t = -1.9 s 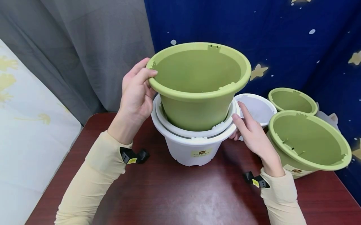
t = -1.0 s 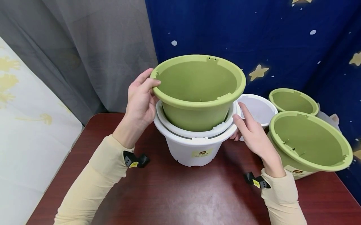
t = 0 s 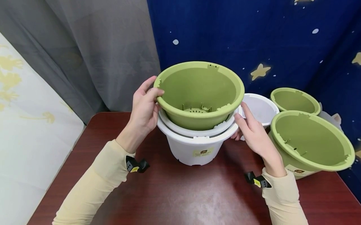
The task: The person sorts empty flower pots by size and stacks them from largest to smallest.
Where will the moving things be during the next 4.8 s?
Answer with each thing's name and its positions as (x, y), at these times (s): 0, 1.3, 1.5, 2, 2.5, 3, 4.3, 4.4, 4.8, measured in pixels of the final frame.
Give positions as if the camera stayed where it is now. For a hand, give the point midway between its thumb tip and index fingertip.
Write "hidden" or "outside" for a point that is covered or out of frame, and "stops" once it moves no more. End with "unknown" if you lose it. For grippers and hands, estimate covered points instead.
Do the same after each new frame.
left hand: (156, 83) (159, 91) (158, 91) (158, 90) (157, 89) (155, 89) (145, 96) (145, 97) (146, 100)
right hand: (233, 107) (233, 107) (233, 107) (233, 107) (234, 107) (243, 107) (289, 111) (295, 111) (319, 112)

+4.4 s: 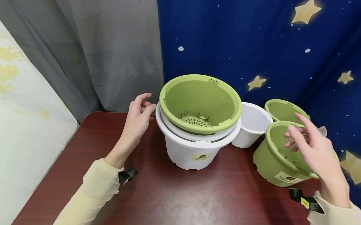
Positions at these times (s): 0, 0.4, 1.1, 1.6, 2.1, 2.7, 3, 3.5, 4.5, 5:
left hand: (149, 100) (150, 102) (152, 106) (153, 107) (154, 108) (156, 108) stops
right hand: (290, 122) (311, 124) (344, 137) (352, 146) (347, 155) (337, 158) (327, 159) (329, 163) (329, 164) unknown

